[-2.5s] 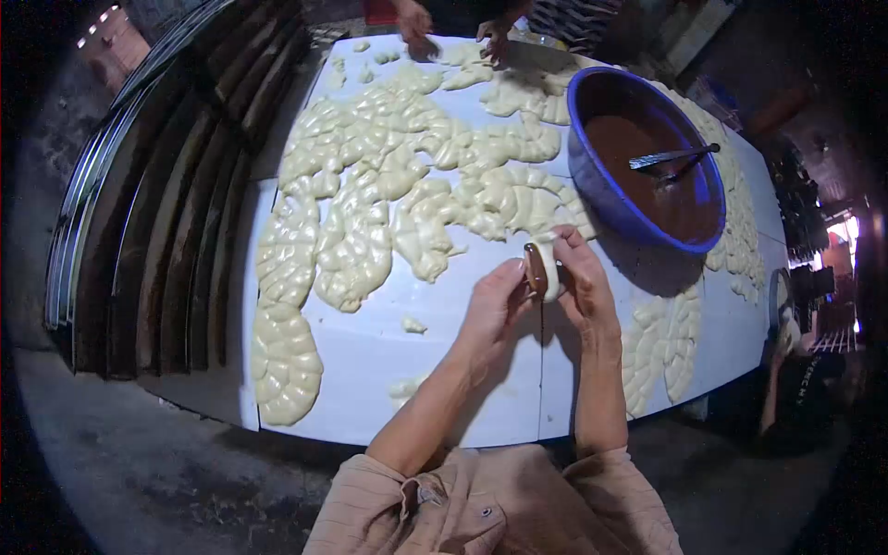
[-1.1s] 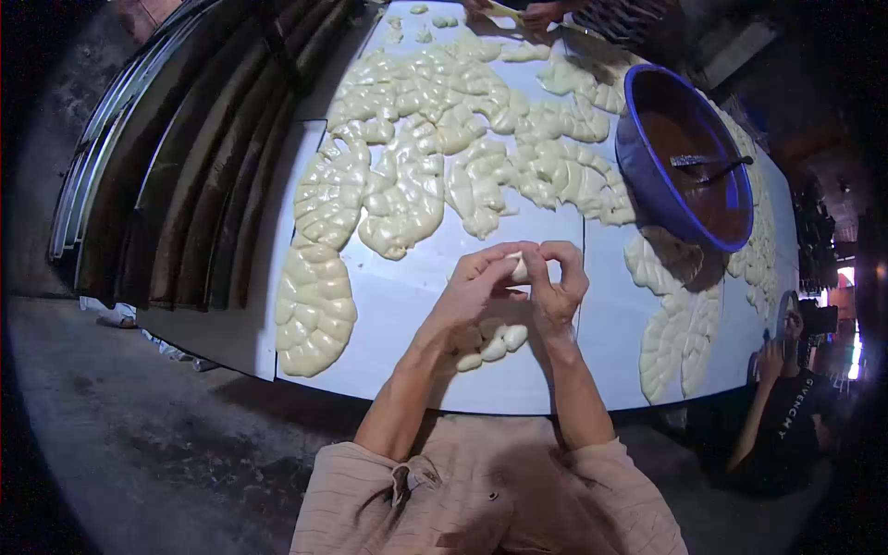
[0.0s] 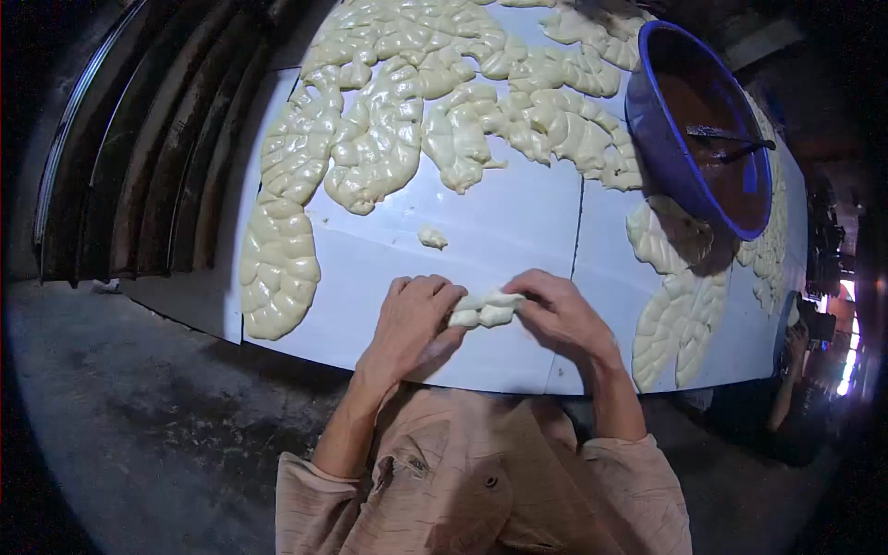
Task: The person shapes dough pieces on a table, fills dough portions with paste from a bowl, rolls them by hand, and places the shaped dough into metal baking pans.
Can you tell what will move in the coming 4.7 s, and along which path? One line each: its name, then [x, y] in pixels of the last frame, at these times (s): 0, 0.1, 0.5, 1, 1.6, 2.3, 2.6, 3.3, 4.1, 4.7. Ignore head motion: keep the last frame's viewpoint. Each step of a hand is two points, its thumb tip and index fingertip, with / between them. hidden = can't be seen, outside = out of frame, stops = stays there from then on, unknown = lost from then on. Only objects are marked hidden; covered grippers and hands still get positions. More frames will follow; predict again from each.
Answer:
cluster of dough balls: [483, 309] [485, 309] [469, 310] [438, 318] [155, 339] [57, 176] [62, 182] [58, 181] [71, 171] [71, 171]
left hand: [462, 332]/[464, 294] [461, 332]/[463, 294] [452, 359]/[439, 266] [434, 339]/[426, 298] [150, 393]/[133, 334] [51, 201]/[54, 198] [41, 192]/[53, 190] [40, 223]/[41, 205] unknown
right hand: [520, 305]/[510, 291] [530, 305]/[519, 294] [505, 330]/[509, 261] [461, 333]/[452, 299] [178, 351]/[155, 306] [43, 166]/[69, 155] [64, 146]/[64, 144] [65, 133]/[71, 129] unknown

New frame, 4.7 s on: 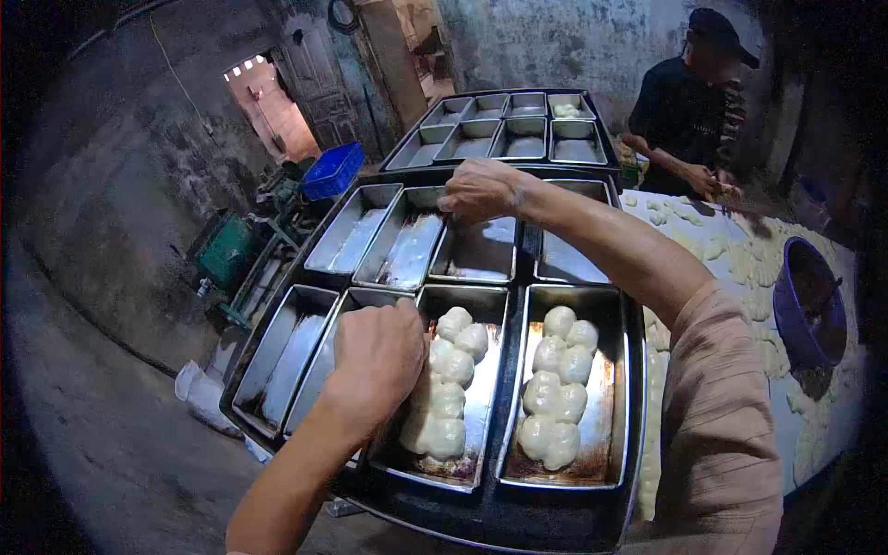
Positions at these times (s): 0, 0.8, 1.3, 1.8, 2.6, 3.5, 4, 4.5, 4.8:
left hand: [423, 332]/[398, 331] [266, 356]/[250, 373] [166, 441]/[168, 445] [326, 371]/[291, 359] [227, 308]/[226, 306] [269, 529]/[252, 521] outside [713, 467]/[704, 473] [779, 458]/[772, 423]
right hand: [461, 216]/[463, 203] [232, 248]/[236, 242] [218, 412]/[223, 402] [470, 199]/[466, 190] [287, 275]/[313, 245] outside [782, 392]/[781, 384] [757, 408]/[752, 418] [781, 416]/[762, 410]

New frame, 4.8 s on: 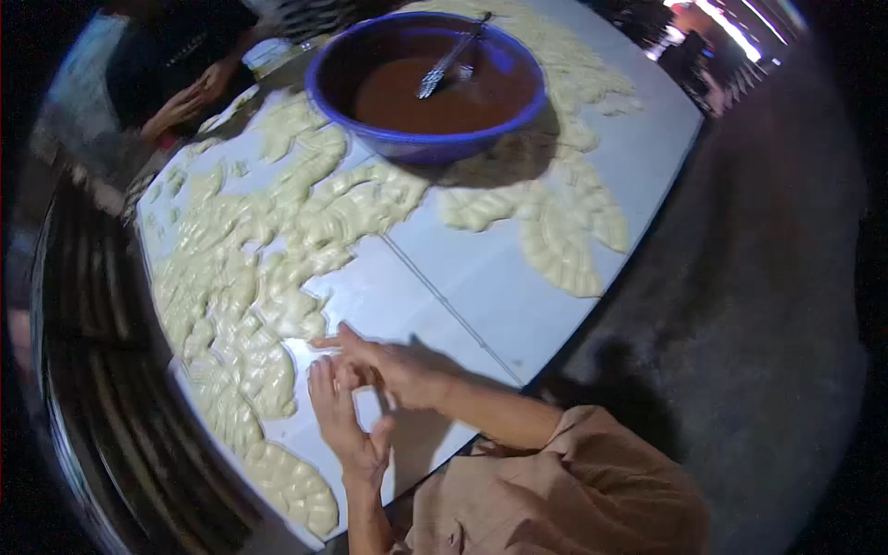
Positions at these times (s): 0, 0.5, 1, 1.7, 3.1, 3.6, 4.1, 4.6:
soft pale dough lump: hidden [400, 192] [400, 192] [390, 193] [451, 186] [466, 167] [510, 162] [384, 379]
left hand: [394, 410]/[341, 362] [416, 302]/[404, 290] [394, 228]/[384, 224] [380, 172]/[373, 171] [408, 205]/[405, 199] [439, 212]/[437, 188] [440, 218]/[431, 177] [338, 359]/[347, 346]
right hand: [351, 343]/[323, 345] [471, 262]/[466, 264] [436, 181]/[445, 185] [409, 186]/[419, 186] [441, 158]/[444, 158] [453, 141]/[457, 133] [524, 155]/[503, 123] [346, 367]/[361, 373]

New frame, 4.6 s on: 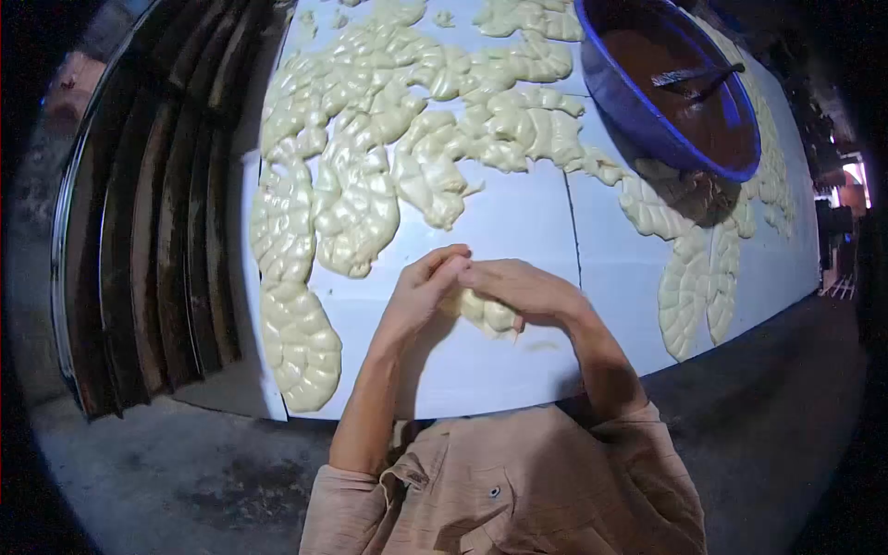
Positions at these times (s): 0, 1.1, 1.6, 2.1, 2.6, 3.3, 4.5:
soft pale dough lump: [486, 308] [539, 301] [546, 304] [524, 308] [503, 309] [512, 308] [499, 307]
small dough piece: hidden hidden [558, 301] [687, 315] [596, 273] stops
left hand: [460, 260]/[468, 252] [513, 314]/[522, 286] [528, 307]/[524, 306] [543, 322]/[541, 290] [478, 327]/[502, 264] [497, 315]/[496, 296] [479, 320]/[478, 299]
right hand: [467, 274]/[466, 287] [546, 307]/[543, 281] [541, 310]/[544, 298] [685, 305]/[680, 272] [501, 328]/[518, 290] [509, 309]/[513, 283] [513, 297]/[503, 285]

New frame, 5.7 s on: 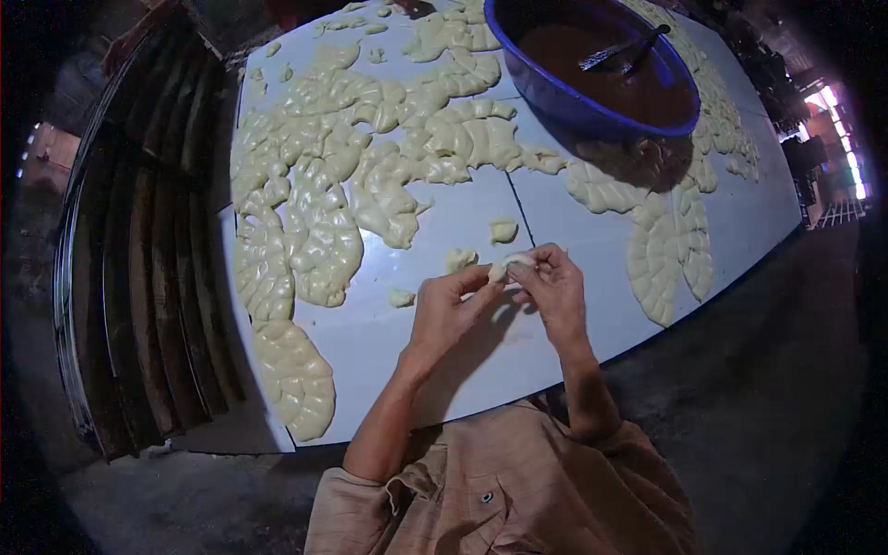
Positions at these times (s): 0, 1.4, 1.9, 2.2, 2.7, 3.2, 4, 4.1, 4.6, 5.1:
soft pale dough lump: [509, 268] hidden [576, 163] [502, 224] [447, 260] [448, 291] [428, 323] [429, 323] [430, 344] [426, 339]
pale dough portion: [459, 259] [459, 259] [459, 259] [459, 259] [459, 259] [459, 259] [459, 259] [459, 259] [459, 259] [448, 281]
left hand: [500, 289]/[495, 274] [532, 237]/[523, 222] [545, 167]/[563, 172] [464, 220]/[475, 216] [426, 258]/[427, 241] [426, 273]/[435, 267] [419, 334]/[427, 314] [407, 325]/[416, 313] [419, 364]/[410, 334] [402, 307]/[400, 298]
right hand: [514, 270]/[519, 260] [588, 110]/[589, 110] [589, 124]/[581, 125] [518, 232]/[512, 200] [445, 264]/[441, 248] [437, 292]/[435, 283] [419, 302]/[434, 308] [420, 314]/[425, 302] [442, 302]/[452, 275] [460, 256]/[434, 271]

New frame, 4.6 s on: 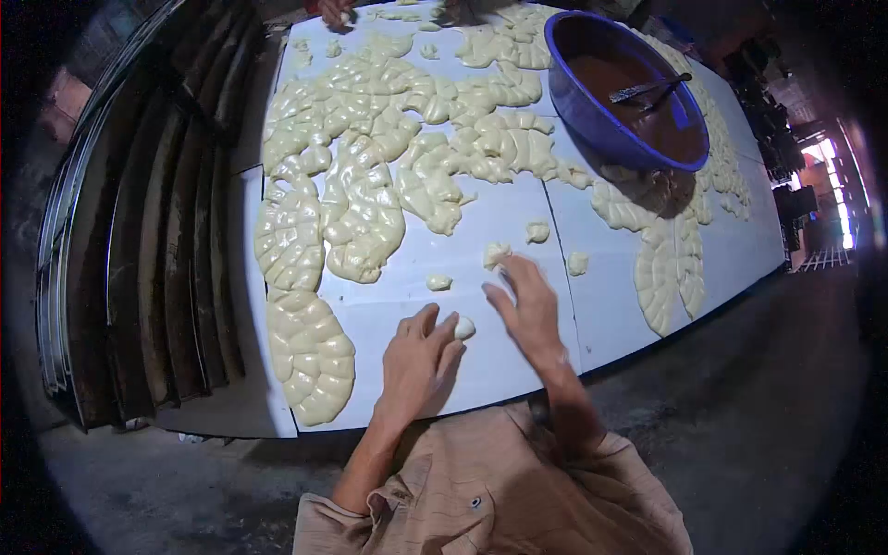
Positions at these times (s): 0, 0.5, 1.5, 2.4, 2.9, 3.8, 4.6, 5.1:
pale dough portion: [495, 255] [491, 269] [485, 299] [609, 248] [663, 215] [653, 134] [474, 239] [473, 266]
left hand: [457, 346]/[452, 315] [446, 288]/[445, 279] [453, 300]/[460, 285] [611, 243]/[601, 238] [695, 226]/[643, 169] [633, 193]/[621, 192] [477, 244]/[468, 232] [470, 271]/[469, 256]
right hand: [490, 286]/[501, 262] [513, 244]/[483, 257] [486, 306]/[490, 299] [617, 239]/[613, 236] [687, 198]/[676, 195] [659, 106]/[651, 111] [487, 249]/[482, 232] [483, 277]/[482, 256]

